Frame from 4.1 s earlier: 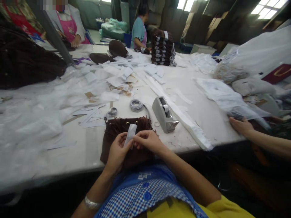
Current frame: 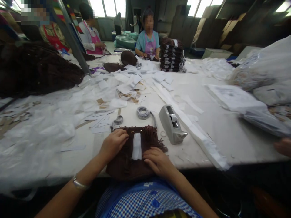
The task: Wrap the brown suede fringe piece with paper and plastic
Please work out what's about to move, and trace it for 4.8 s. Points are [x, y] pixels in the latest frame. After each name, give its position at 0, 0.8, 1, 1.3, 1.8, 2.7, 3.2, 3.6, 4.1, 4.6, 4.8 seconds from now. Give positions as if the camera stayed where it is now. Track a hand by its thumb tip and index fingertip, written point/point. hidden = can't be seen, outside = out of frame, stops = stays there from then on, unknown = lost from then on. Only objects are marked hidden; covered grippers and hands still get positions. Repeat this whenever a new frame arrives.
brown suede fringe bag: [134, 151] [132, 148] [132, 145] [133, 147] [131, 146] [131, 140] [136, 141] [132, 139] [131, 142] [131, 144] [131, 147]
coiled grey wrapped strap: [143, 113] [143, 113] [143, 113] [143, 113] [141, 111] [136, 135] hidden hidden hidden hidden hidden
left hand: [125, 138]/[127, 137] [106, 144]/[107, 137] [133, 170]/[139, 156] [129, 138]/[132, 134] [135, 126]/[134, 126] [134, 139]/[134, 142] [134, 132]/[135, 133] [131, 128]/[130, 129] [134, 124]/[133, 122] [117, 157]/[114, 142] [114, 159]/[103, 145]
right hand: [145, 160]/[142, 160] [141, 156]/[139, 153] [145, 148]/[141, 145] [151, 127]/[146, 122] [142, 109]/[146, 108] [135, 128]/[135, 127] [137, 134]/[135, 138] [130, 123]/[135, 131] [135, 124]/[135, 121] [148, 159]/[151, 142] [149, 160]/[156, 142]

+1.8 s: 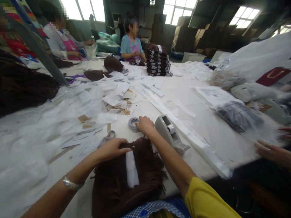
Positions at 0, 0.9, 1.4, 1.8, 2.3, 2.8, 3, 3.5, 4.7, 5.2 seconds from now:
brown suede fringe bag: [128, 177] [129, 176] [135, 172] [130, 171] [128, 172] [129, 178] [129, 181] [135, 175] [137, 170] [136, 173]
coiled grey wrapped strap: [134, 124] [133, 160] hidden hidden hidden hidden hidden hidden hidden hidden
left hand: [130, 148]/[129, 147] [133, 174]/[133, 177] [131, 163]/[132, 162] [125, 153]/[125, 154] [128, 145]/[127, 141] [112, 204]/[105, 183] [109, 207]/[90, 189] [119, 198]/[112, 179] [139, 210]/[153, 191] [149, 212]/[151, 196]
right hand: [136, 123]/[139, 120] [131, 152]/[130, 151] [134, 158]/[132, 163] [124, 149]/[131, 156] [131, 146]/[130, 140] [153, 194]/[153, 169] [154, 193]/[158, 165] [161, 177]/[156, 164] [175, 172]/[171, 165] [156, 201]/[149, 195]

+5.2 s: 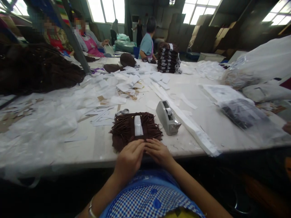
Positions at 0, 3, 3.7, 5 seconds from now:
brown suede fringe bag: [135, 131] [133, 128] [134, 127] [132, 126]
white paper sheet: hidden [143, 81] [130, 169] hidden
left hand: [141, 151]/[144, 145] [137, 144]/[140, 139] [127, 141]/[137, 132] [131, 145]/[140, 139]
right hand: [148, 153]/[143, 149] [142, 75]/[142, 76] [140, 178]/[134, 171] [142, 147]/[139, 145]

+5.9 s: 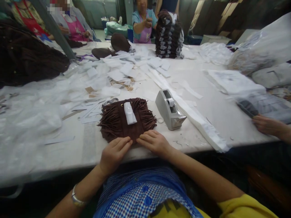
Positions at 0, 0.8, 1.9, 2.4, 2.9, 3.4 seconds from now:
long translucent plastic strip: hidden [191, 110] [152, 121] [140, 135] [149, 124] [143, 127]
left hand: [128, 145]/[132, 142] [132, 147]/[138, 138] [130, 139]/[136, 133] [128, 141]/[140, 137] [127, 140]/[139, 135] [126, 140]/[139, 135]
right hand: [142, 143]/[136, 141] [201, 117]/[205, 112] [138, 146]/[135, 132] [141, 116]/[140, 116] [159, 93]/[155, 94] [156, 103]/[162, 112]

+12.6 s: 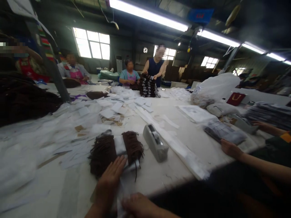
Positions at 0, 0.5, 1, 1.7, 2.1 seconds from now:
white paper sheet: [136, 163] [134, 170] [133, 171] [133, 175] [133, 174]
long translucent plastic strip: [121, 154] [122, 159] [123, 164] [122, 163] [124, 175]
left hand: [114, 173]/[126, 159] [115, 181]/[127, 166] [121, 180]/[126, 167] [119, 186]/[125, 174] [118, 186]/[125, 175]
right hand: [121, 196]/[118, 210] [130, 207]/outside outside [146, 189]/[151, 202] [114, 159]/[112, 147]

